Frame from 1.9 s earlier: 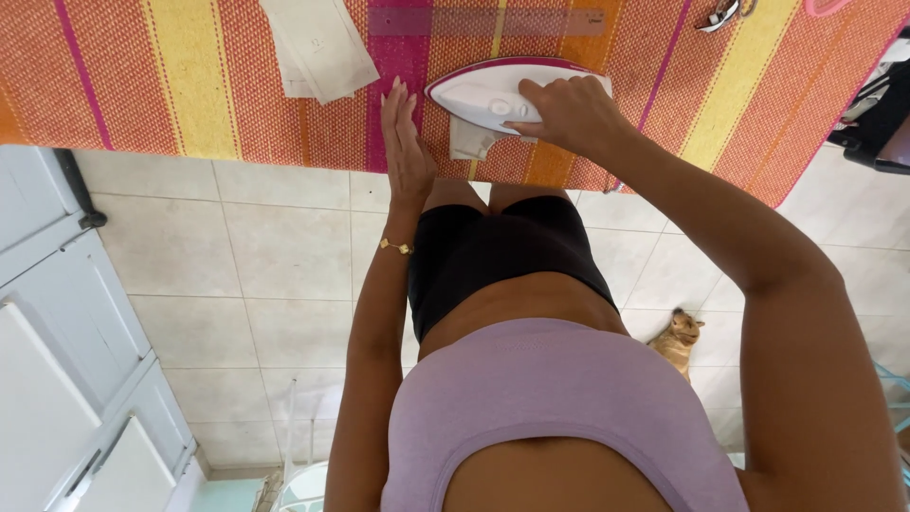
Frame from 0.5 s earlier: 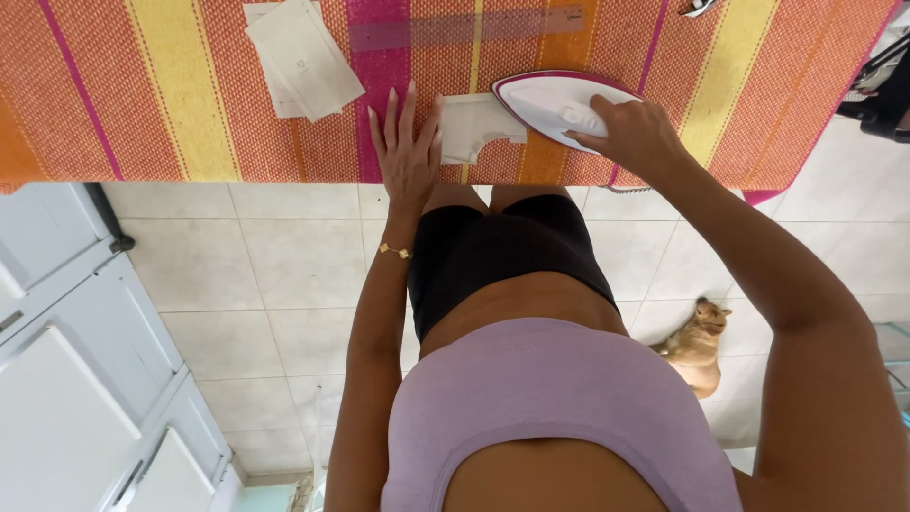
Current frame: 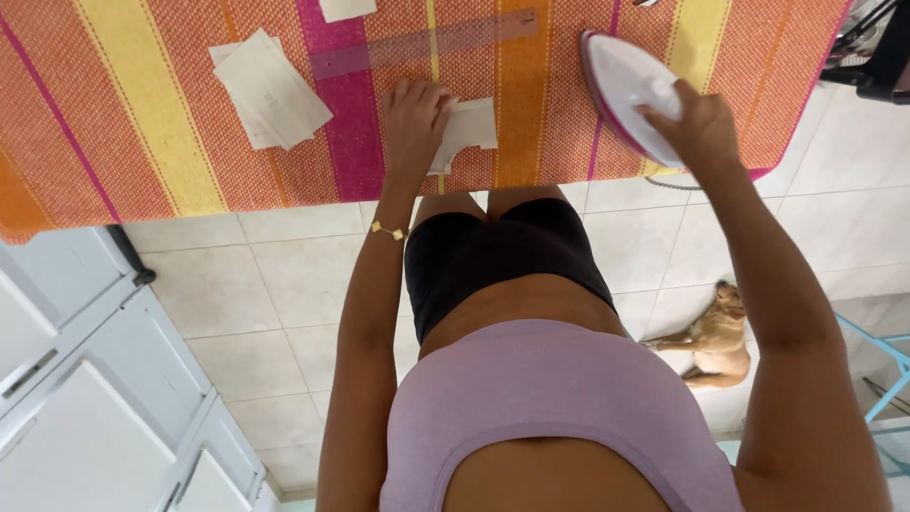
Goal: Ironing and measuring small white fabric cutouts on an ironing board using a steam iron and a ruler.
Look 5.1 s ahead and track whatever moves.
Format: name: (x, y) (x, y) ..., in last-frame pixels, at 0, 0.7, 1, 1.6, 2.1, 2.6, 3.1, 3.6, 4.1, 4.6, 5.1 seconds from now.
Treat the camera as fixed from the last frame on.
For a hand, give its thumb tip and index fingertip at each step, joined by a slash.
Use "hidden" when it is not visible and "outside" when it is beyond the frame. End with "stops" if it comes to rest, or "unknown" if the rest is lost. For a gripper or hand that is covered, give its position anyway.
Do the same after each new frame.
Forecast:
white and magenta steam iron: (640, 100) (686, 97) (686, 97) (686, 97) (686, 97) (686, 97) (686, 97) (686, 97) (686, 97) (686, 97) (631, 91)
white fabric cutout with curved notch: (466, 128) (478, 147) (462, 138) stops
left hand: (452, 97)/(448, 98) (458, 135)/(458, 120) (441, 115)/(443, 104) (435, 99)/(439, 92) (430, 99)/(432, 100) (428, 112)/(431, 108) (429, 140)/(429, 124) (459, 154)/(459, 118) (474, 156)/(459, 111) stops
right hand: (639, 107)/(670, 87) (521, 121)/(504, 96) (493, 97)/(477, 91) (473, 101)/(464, 84) (466, 97)/(468, 93) (470, 102)/(471, 101) (470, 112)/(469, 106) (470, 114)/(467, 108) (469, 113)/(468, 112) (689, 104)/(738, 78) (632, 127)/(657, 92)

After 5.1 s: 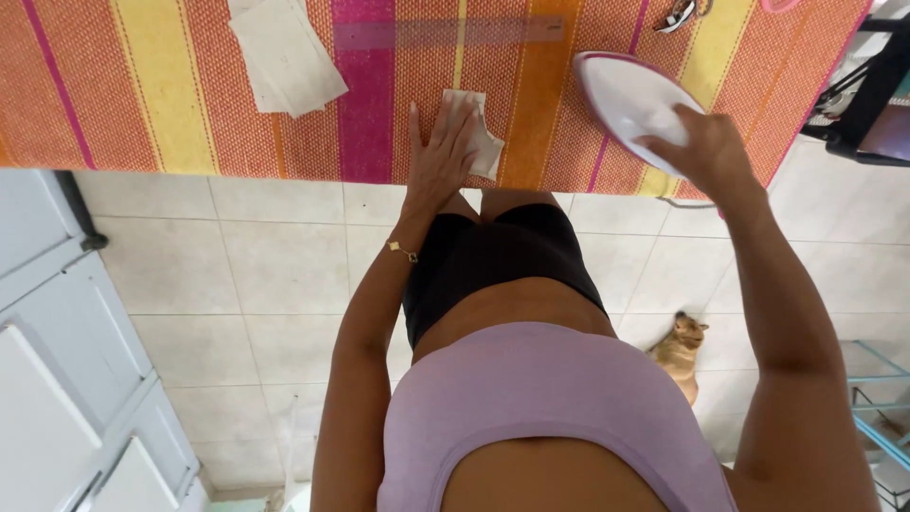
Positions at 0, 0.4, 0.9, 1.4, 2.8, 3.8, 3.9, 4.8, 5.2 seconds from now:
white and magenta steam iron: (643, 111) (564, 108) (549, 101) (542, 96) (521, 82) stops
left hand: (481, 147)/(476, 108) (480, 149)/(477, 108) (471, 144)/(464, 106) (463, 136)/(462, 101) (422, 141)/(427, 110) (404, 146)/(413, 113) stops
right hand: (640, 145)/(666, 115) (563, 138)/(586, 112) (549, 132)/(580, 109) (545, 130)/(570, 103) (525, 116)/(546, 83) stops

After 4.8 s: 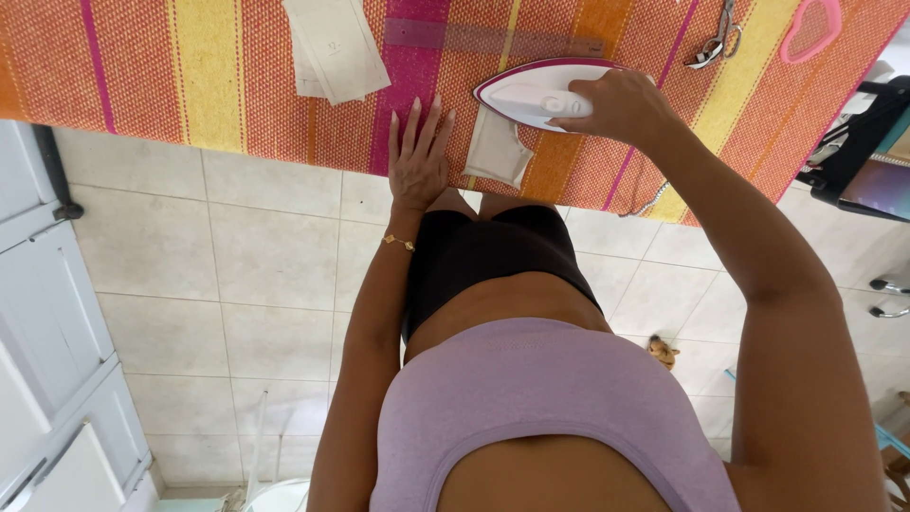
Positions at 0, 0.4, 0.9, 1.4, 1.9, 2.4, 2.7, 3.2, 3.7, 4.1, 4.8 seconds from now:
left hand: (436, 145)/(452, 112) (435, 146)/(452, 112) (436, 144)/(452, 112) (436, 145)/(452, 112) (437, 144)/(453, 112) (436, 145)/(452, 112) (437, 145)/(452, 111) (437, 146)/(453, 112) (435, 145)/(452, 111) (436, 144)/(452, 113) (464, 121)/(485, 89)
right hand: (556, 128)/(574, 93) (556, 128)/(574, 96) (558, 127)/(575, 100) (558, 127)/(574, 100) (560, 128)/(576, 101) (559, 128)/(576, 101) (558, 127)/(577, 101) (558, 127)/(577, 103) (558, 129)/(576, 100) (556, 129)/(574, 98) (569, 135)/(597, 110)

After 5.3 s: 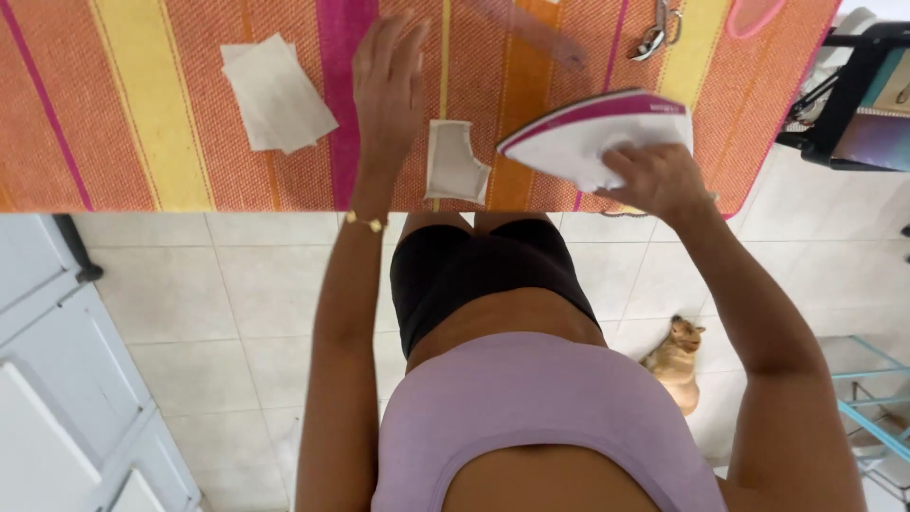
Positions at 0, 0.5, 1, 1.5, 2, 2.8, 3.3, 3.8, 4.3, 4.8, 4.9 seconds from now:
white and magenta steam iron: (604, 142) (686, 155) (661, 142) (640, 136) (607, 125) (542, 127) (540, 132) (520, 123) (501, 116) stops
clear plastic ruler: (512, 20) (491, 12) outside (143, 76) stops
left hand: (415, 52)/(424, 23) (493, 33)/(482, 10) (297, 22)/(308, 22) unknown
right hand: (592, 183)/(612, 157) (672, 186)/(705, 157) (651, 173)/(683, 149) (630, 168)/(664, 142) (599, 150)/(629, 123) (536, 155)/(565, 135) (537, 161)/(568, 140) (519, 152)/(548, 130) (499, 146)/(523, 117) stops

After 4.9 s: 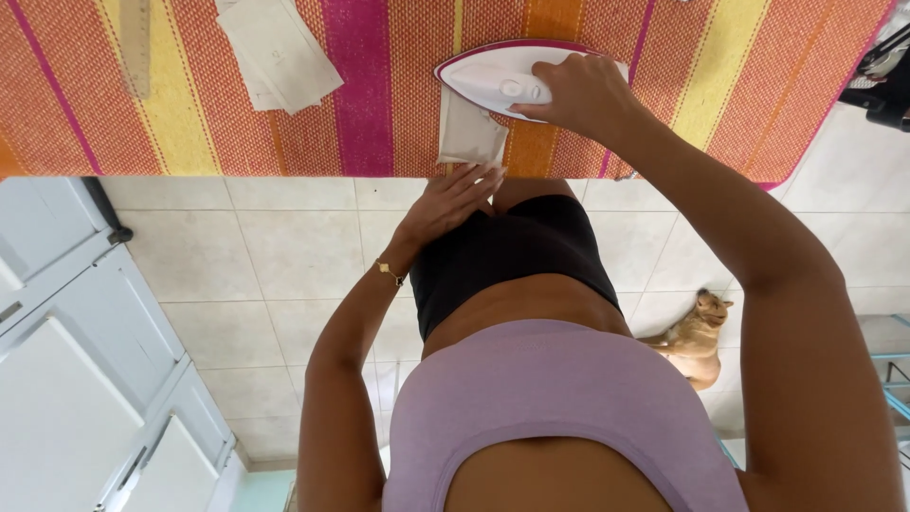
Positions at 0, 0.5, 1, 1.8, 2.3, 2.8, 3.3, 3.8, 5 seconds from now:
white and magenta steam iron: (522, 81) (522, 80) (524, 82) (551, 102) (541, 156) (522, 158) (520, 160) (512, 154) (551, 179)
left hand: (477, 194)/(501, 178) (471, 185)/(502, 164) (468, 183)/(502, 163) (473, 183)/(504, 163) (474, 191)/(501, 174) (442, 191)/(455, 174) (450, 186)/(453, 165) (446, 186)/(452, 172) (441, 88)/(441, 73)
right hand: (513, 112)/(545, 79) (512, 110)/(544, 78) (513, 111)/(544, 78) (541, 128)/(572, 98) (539, 180)/(567, 165) (517, 184)/(548, 171) (513, 190)/(545, 176) (507, 188)/(539, 172) (544, 206)/(572, 181)

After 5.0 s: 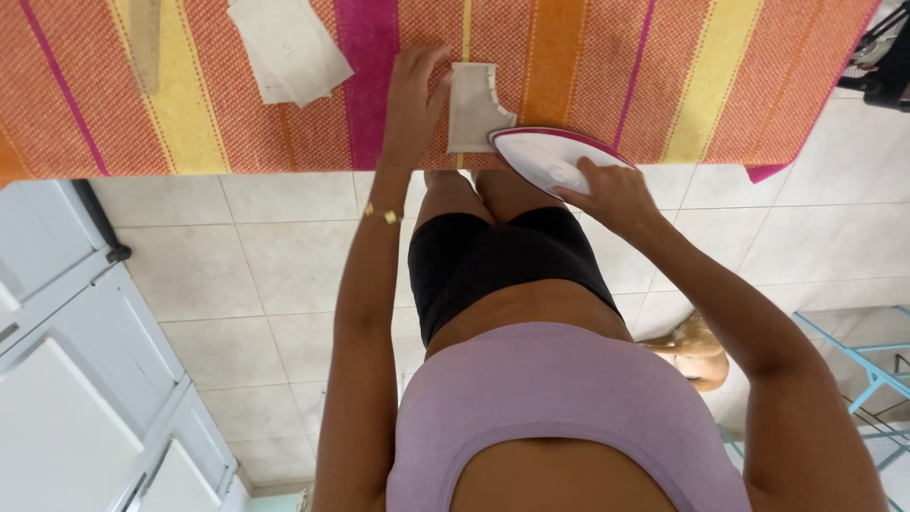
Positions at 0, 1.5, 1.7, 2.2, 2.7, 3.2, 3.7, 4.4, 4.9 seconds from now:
white and magenta steam iron: (562, 164) (531, 149) (529, 141) (521, 101) (508, 71) (496, 54) (491, 56) stops
white fabric cutout with curved notch: (476, 110) (471, 49) (468, 49) (466, 41) (456, 51) (447, 55) (434, 62) stops
left hand: (451, 72)/(450, 57) (452, 48)/(493, 25) (461, 54)/(492, 28) (467, 47)/(478, 16) (434, 42)/(460, 9) (428, 40)/(446, 5) (424, 36)/(433, 0) (432, 32)/(435, 25) (430, 35)/(434, 24)
right hand: (556, 190)/(582, 166) (523, 172)/(549, 176) (522, 166)/(547, 170) (516, 123)/(541, 133) (507, 87)/(534, 96) (493, 70)/(522, 79) (485, 66)/(509, 83) stops

